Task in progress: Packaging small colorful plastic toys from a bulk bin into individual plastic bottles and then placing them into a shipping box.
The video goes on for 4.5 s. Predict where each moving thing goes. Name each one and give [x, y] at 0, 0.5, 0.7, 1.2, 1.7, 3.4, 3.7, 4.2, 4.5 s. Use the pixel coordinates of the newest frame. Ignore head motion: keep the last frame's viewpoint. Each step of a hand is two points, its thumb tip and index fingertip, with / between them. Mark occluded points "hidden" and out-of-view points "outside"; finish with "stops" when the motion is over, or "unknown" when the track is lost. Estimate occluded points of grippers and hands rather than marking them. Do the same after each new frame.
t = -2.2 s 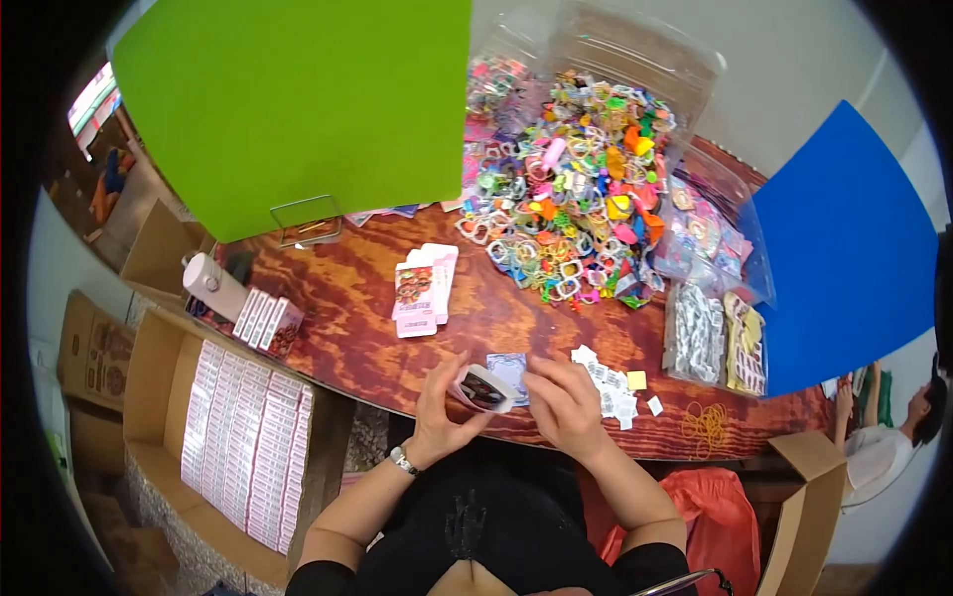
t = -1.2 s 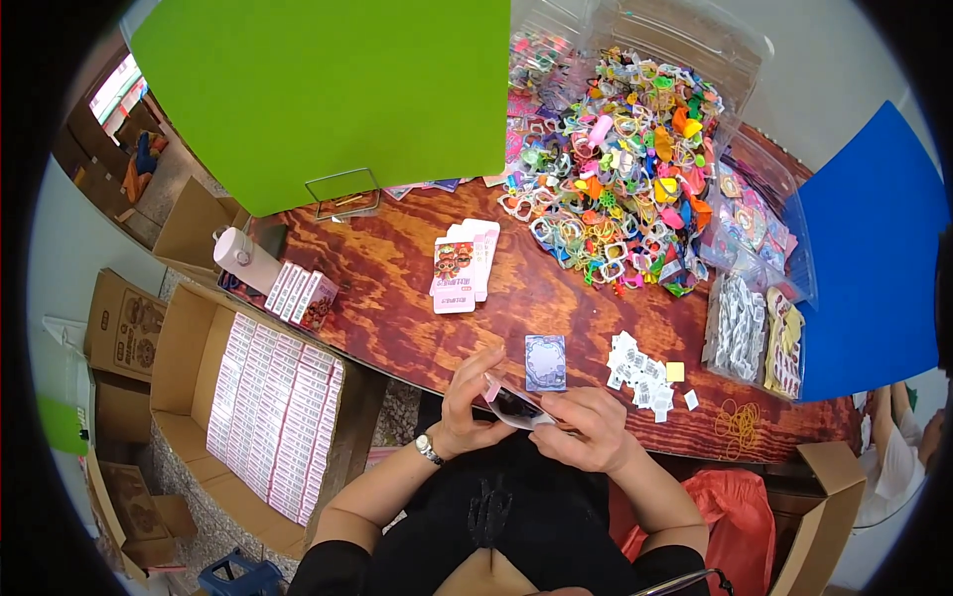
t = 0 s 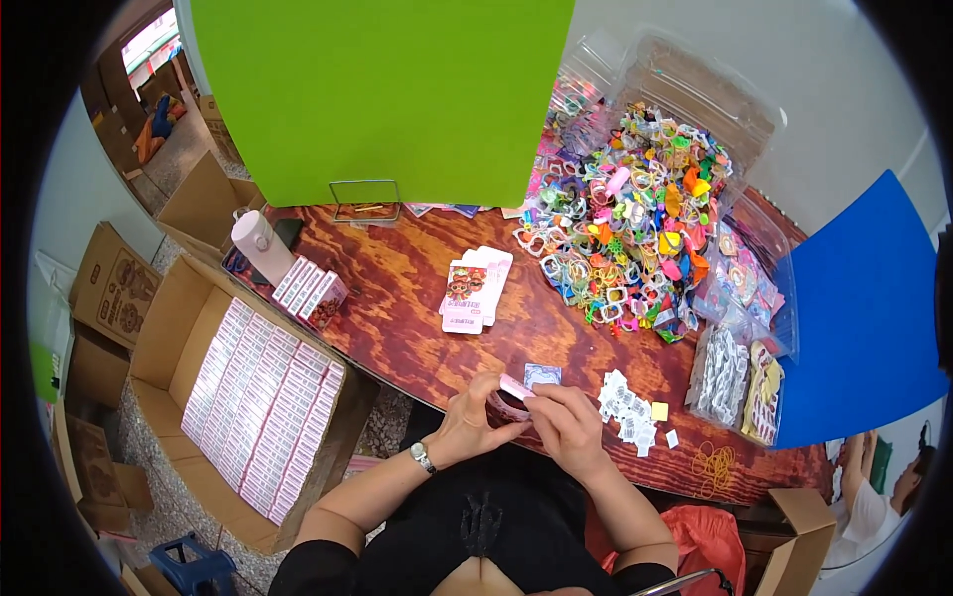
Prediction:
pink printed carton: [511, 399] [508, 397] [507, 395] [509, 396] [509, 392] [339, 300] stops
pink printed carton: [465, 295] [465, 295] [465, 295] [465, 295] [465, 295] [454, 320] [451, 328] [470, 351] [481, 355]
left hand: [522, 425]/[501, 379] [521, 422]/[499, 369] [519, 420]/[499, 361] [518, 417]/[497, 360] [518, 416]/[504, 362] [416, 330]/[381, 288] [477, 346]/[428, 306] [483, 368]/[447, 326] [489, 376]/[470, 344]
right hand: [530, 408]/[534, 398] [531, 399]/[529, 384] [527, 403]/[519, 386] [526, 406]/[528, 376] [522, 406]/[520, 382] [473, 372]/[460, 355] [476, 403]/[458, 392] [480, 367]/[481, 349] [499, 354]/[498, 336]

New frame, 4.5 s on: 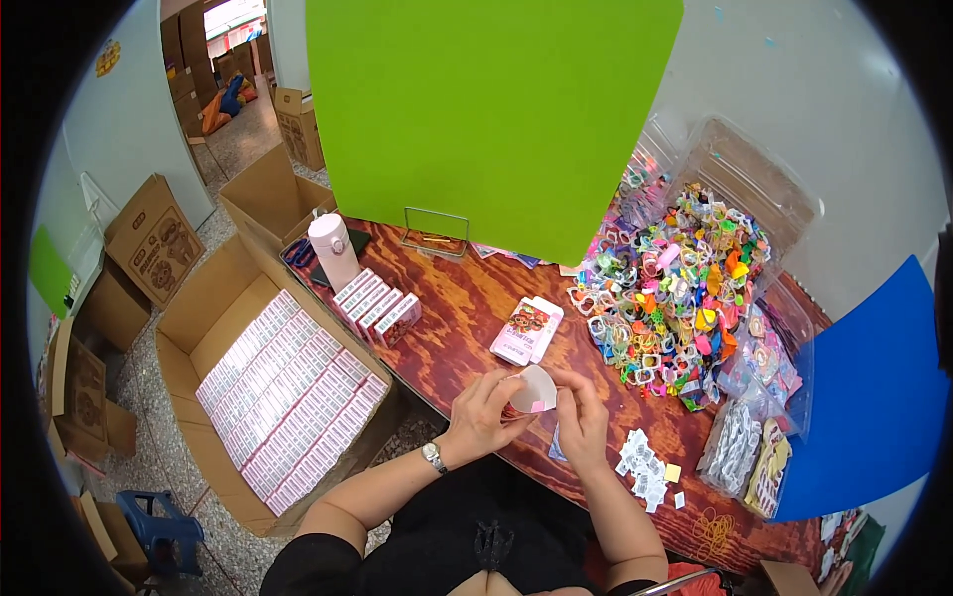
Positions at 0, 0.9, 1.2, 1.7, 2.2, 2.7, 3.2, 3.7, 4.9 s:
pink printed carton: [529, 393] [513, 394] [514, 400] [540, 395] [514, 404] [527, 407] [528, 407] [536, 413] [539, 415]
blue patterned card: [557, 444] [557, 444] [557, 444] [557, 444] [579, 431] [603, 387] [562, 396] hidden hidden
left hand: [530, 414]/[522, 382] [518, 412]/[496, 360] [518, 420]/[494, 364] [524, 445]/[500, 361] [528, 434]/[507, 377] [530, 434]/[512, 391] [527, 431]/[515, 385] [529, 435]/[519, 391] [533, 441]/[523, 394]
right hand: [547, 395]/[548, 379] [527, 406]/[523, 390] [528, 413]/[534, 385] [564, 399]/[568, 377] [572, 440]/[586, 411] [615, 402]/[620, 391] [547, 423]/[541, 406] [623, 384]/[637, 368] [637, 382]/[652, 377]

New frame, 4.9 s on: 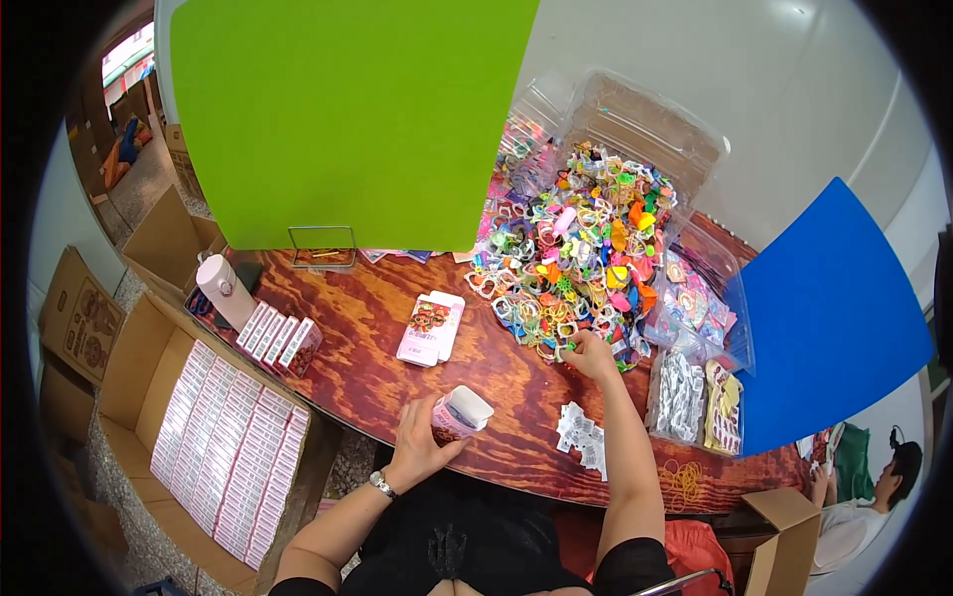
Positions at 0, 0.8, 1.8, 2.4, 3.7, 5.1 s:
pink printed carton: [460, 414] [466, 405] [453, 419] [471, 424] [478, 425] [481, 427]
small green plastic toy: [567, 350] [484, 395] [471, 415] hidden hidden hidden
small yellow square packet: [620, 437] [620, 437] [620, 437] [620, 437] [620, 437] [608, 415]
left hand: [465, 439]/[441, 394] [474, 429]/[452, 382] [460, 443]/[437, 385] [475, 451]/[462, 396] [482, 452]/[465, 395] [484, 457]/[466, 398]
right hand: [561, 353]/[576, 345] [486, 391]/[491, 384] [478, 417]/[468, 398] [484, 436]/[486, 417] [591, 419]/[599, 400] [611, 415]/[618, 411]

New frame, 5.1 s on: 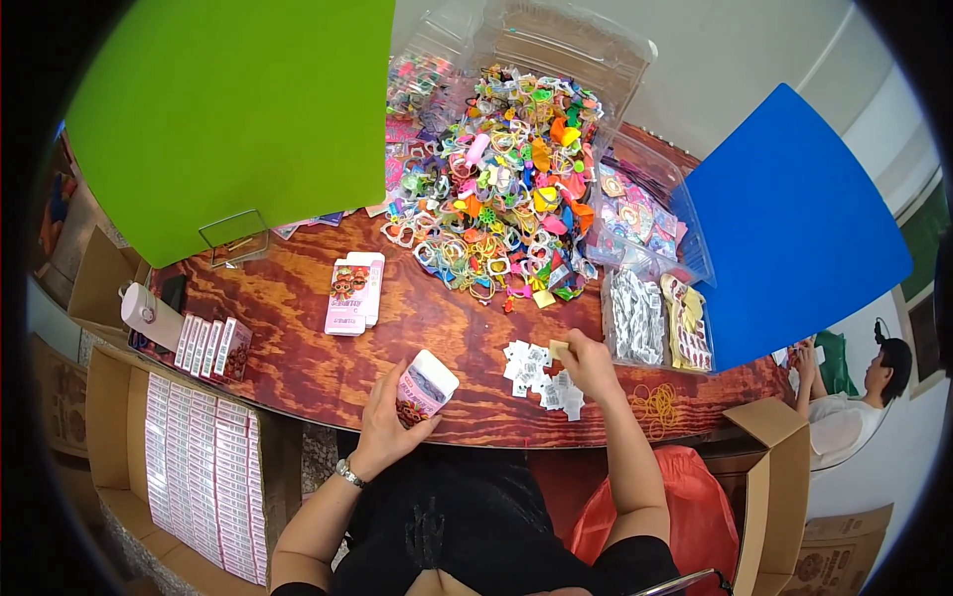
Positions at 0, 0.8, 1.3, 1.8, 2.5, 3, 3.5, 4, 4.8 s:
pink printed carton: [424, 389] [417, 392] [421, 392] [421, 391] [408, 387] [396, 385] [387, 388] [393, 399] [383, 405]
small yellow square packet: [558, 349] [531, 348] [554, 336] [544, 334] [416, 368] [403, 370] hidden hidden hidden
left hand: [436, 420]/[402, 361] [435, 420]/[400, 362] [438, 420]/[405, 363] [439, 416]/[406, 360] [444, 401]/[407, 352] [442, 400]/[398, 346] [440, 403]/[394, 353] stops
right hand: [564, 347]/[571, 341] [524, 349]/[537, 342] [545, 339]/[549, 337] [539, 326]/[539, 325] [439, 367]/[431, 342] [436, 391]/[430, 362] [448, 389]/[443, 369] [444, 380]/[436, 359] [429, 385]/[424, 370]

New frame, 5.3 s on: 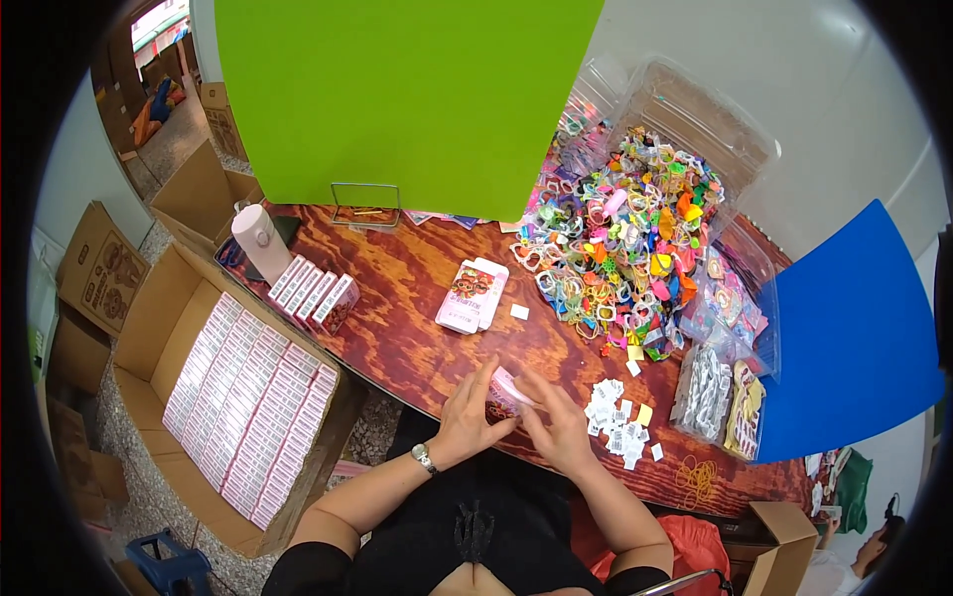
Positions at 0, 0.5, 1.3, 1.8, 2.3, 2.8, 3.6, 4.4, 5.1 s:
pink printed carton: [506, 395] [496, 391] [353, 290] [354, 295] [354, 305] stops
small white sachet: [520, 311] [520, 311] [520, 311] [520, 311] [540, 335] hidden hidden hidden hidden
left hand: [514, 417]/[494, 355] [509, 414]/[483, 348] [354, 303]/[344, 268] [349, 312]/[339, 265] [408, 317]/[399, 274] [539, 424]/[555, 388] [597, 433]/[612, 404] [575, 413]/[581, 395] [561, 424]/[568, 411]
right hand: [523, 407]/[525, 377] [511, 402]/[508, 376] [460, 336]/[466, 299] [460, 347]/[461, 327] [527, 361]/[536, 342] [613, 374]/[627, 359] [604, 437]/[638, 417] [719, 316]/[743, 293] [688, 322]/[704, 287]

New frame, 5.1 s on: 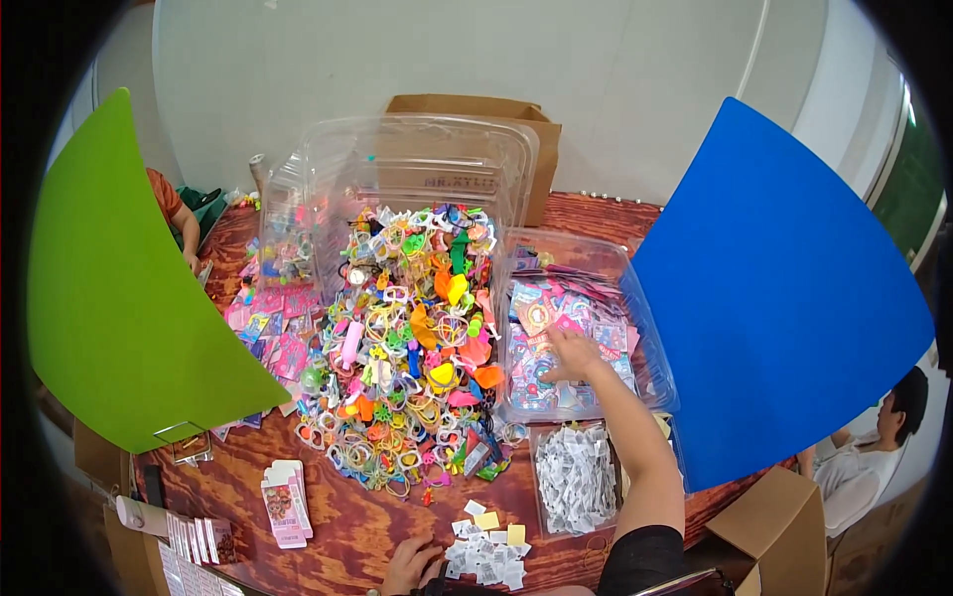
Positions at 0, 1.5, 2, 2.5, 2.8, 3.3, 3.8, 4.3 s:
stack of pink and blue cards: hidden [579, 283] [589, 273] [627, 257] [566, 322] [372, 530] stops
left hand: [440, 562]/[439, 551] [444, 539]/[445, 525] [451, 529]/[451, 516] [457, 523]/[459, 510] [426, 549]/[434, 541] [375, 553]/[359, 506] [386, 554]/[366, 510] [384, 556]/[358, 507]
right hand: [546, 381]/[550, 329] [591, 280]/[591, 279] [605, 277]/[605, 275] [612, 280]/[634, 293] [555, 355]/[558, 351] [390, 550]/[381, 517] [391, 547]/[389, 517] [397, 538]/[391, 512]

